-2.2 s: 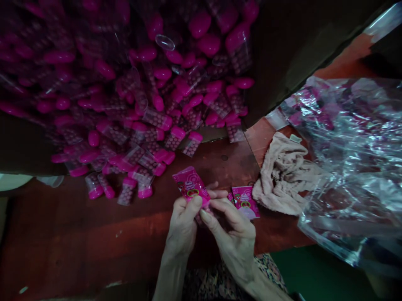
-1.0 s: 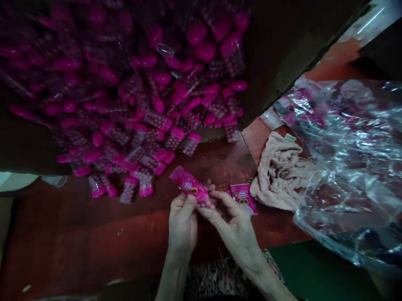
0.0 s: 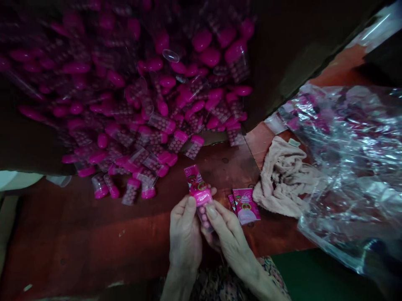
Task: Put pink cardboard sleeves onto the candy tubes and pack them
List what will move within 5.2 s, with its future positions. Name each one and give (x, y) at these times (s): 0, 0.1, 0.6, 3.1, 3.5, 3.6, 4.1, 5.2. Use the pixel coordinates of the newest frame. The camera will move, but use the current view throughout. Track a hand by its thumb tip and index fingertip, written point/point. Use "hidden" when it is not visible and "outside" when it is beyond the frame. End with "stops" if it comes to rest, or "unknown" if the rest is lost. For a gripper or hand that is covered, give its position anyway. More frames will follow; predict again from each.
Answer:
pink printed sleeve: (198, 185) (200, 186) (184, 191) (70, 258) hidden hidden hidden hidden
clear candy tube with pink cap: (205, 212) (208, 213) (200, 210) (90, 251) hidden hidden hidden hidden
left hand: (195, 193)/(206, 191) (196, 196)/(208, 194) (194, 196)/(206, 205) (97, 250)/(104, 247) (85, 271)/(84, 266) (92, 265)/(91, 259) (215, 239)/(218, 234) (239, 233)/(236, 233)
right hand: (207, 207)/(201, 217) (208, 211)/(202, 216) (200, 215)/(196, 221) (218, 224)/(218, 226) (249, 215)/(243, 205) (249, 216)/(242, 206) (244, 217)/(240, 206) (244, 218)/(240, 226)

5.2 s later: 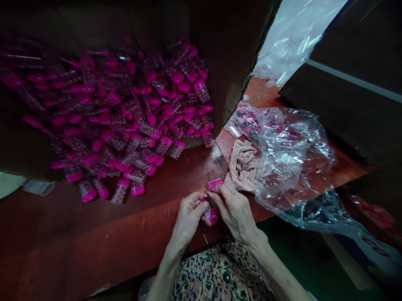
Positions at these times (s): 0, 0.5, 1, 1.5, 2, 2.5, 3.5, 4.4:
pink printed sleeve: (209, 212) (172, 202) (159, 213) (167, 197) (173, 188) (170, 186) hidden hidden
small stack of flat pink sleeves: (212, 217) hidden hidden hidden (170, 205) stops
right hand: (216, 190)/(214, 198) (176, 201)/(172, 210) (168, 197)/(159, 198) (172, 183)/(172, 194) (168, 182)/(178, 190) (181, 181)/(178, 190) (157, 192)/(161, 200) (152, 194)/(160, 205)

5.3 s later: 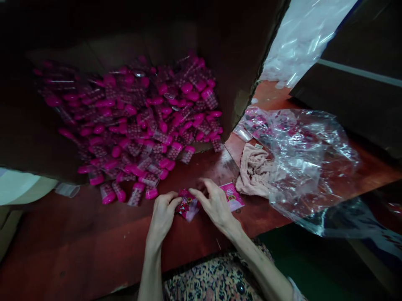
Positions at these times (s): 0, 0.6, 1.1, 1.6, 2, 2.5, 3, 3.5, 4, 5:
pink printed sleeve: (185, 200) (183, 197) (180, 197) (173, 200) (170, 202) (163, 205) (137, 207) (133, 204) (141, 195) (146, 192)
clear candy tube with pink cap: hidden hidden hidden hidden hidden hidden (159, 170) (158, 177) (166, 194) (171, 195)
left hand: (182, 198)/(183, 203) (175, 189)/(170, 179) (181, 193)/(179, 193) (174, 195)/(172, 196) (173, 198)/(171, 196) (162, 197)/(162, 199) (129, 196)/(129, 193) (125, 197)/(122, 192) (130, 189)/(135, 185) (142, 185)/(143, 185)
right hand: (193, 189)/(195, 187) (189, 192)/(189, 197) (182, 202)/(180, 208) (182, 203)/(180, 213) (180, 200)/(181, 214) (171, 203)/(174, 216) (157, 179)/(152, 176) (163, 179)/(158, 178) (177, 195)/(173, 193) (179, 199)/(177, 194)

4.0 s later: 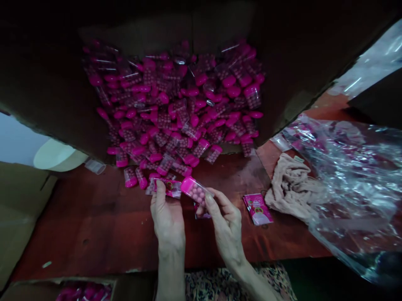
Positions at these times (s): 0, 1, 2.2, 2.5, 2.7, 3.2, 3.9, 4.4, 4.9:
pink printed sleeve: (168, 187) (174, 185) (184, 179) (185, 177) (187, 178) (186, 179) (188, 187) (187, 185) (191, 185)
clear candy tube with pink cap: (195, 191) (197, 193) (201, 198) (201, 198) (201, 198) (199, 201) (200, 201) (202, 204) (207, 202)
left hand: (157, 179)/(163, 176) (171, 177)/(171, 177) (192, 183)/(194, 183) (191, 182)/(198, 182) (195, 181)/(200, 184) (192, 184)/(204, 186) (201, 191)/(209, 191) (190, 187)/(207, 185) (191, 186)/(216, 189)
right hand: (208, 196)/(202, 192) (207, 200)/(203, 194) (204, 207)/(204, 200) (204, 208)/(203, 201) (205, 211)/(203, 199) (205, 211)/(201, 201) (209, 213)/(202, 202) (208, 209)/(202, 205) (212, 209)/(202, 211)

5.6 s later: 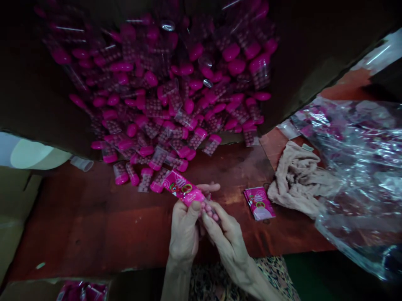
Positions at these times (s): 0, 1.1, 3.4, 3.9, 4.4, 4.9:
pink printed sleeve: (183, 189) (190, 189) (193, 183) (195, 181) (183, 197) hidden
clear candy tube with pink cap: (203, 206) (208, 211) (207, 201) (205, 194) (192, 204) hidden
left hand: (198, 195)/(208, 191) (191, 189)/(212, 192) (198, 191)/(211, 195) (199, 189)/(211, 188) (190, 200)/(199, 200) (77, 260)/(98, 243)
right hand: (203, 214)/(195, 209) (210, 217)/(199, 209) (206, 205)/(196, 205) (203, 202)/(203, 214) (198, 212)/(198, 228) (301, 188)/(305, 197)

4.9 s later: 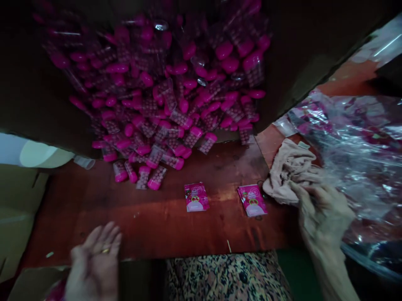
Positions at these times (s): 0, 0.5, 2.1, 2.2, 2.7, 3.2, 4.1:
pink printed sleeve: (196, 197) (195, 197) (146, 209) (137, 211) (131, 205) (138, 198) (155, 192)
clear candy tube with pink cap: (157, 177) (157, 177) (157, 177) (157, 177) (152, 185) (166, 201) (179, 195)
left hand: (80, 249)/(99, 235) (162, 212)/(164, 208) (141, 202)/(142, 203) (133, 203)/(133, 204) (127, 201)/(123, 198) (131, 191)/(132, 189) (145, 185)/(150, 187)
right hand: (293, 186)/(298, 195) (193, 197)/(194, 204) unknown

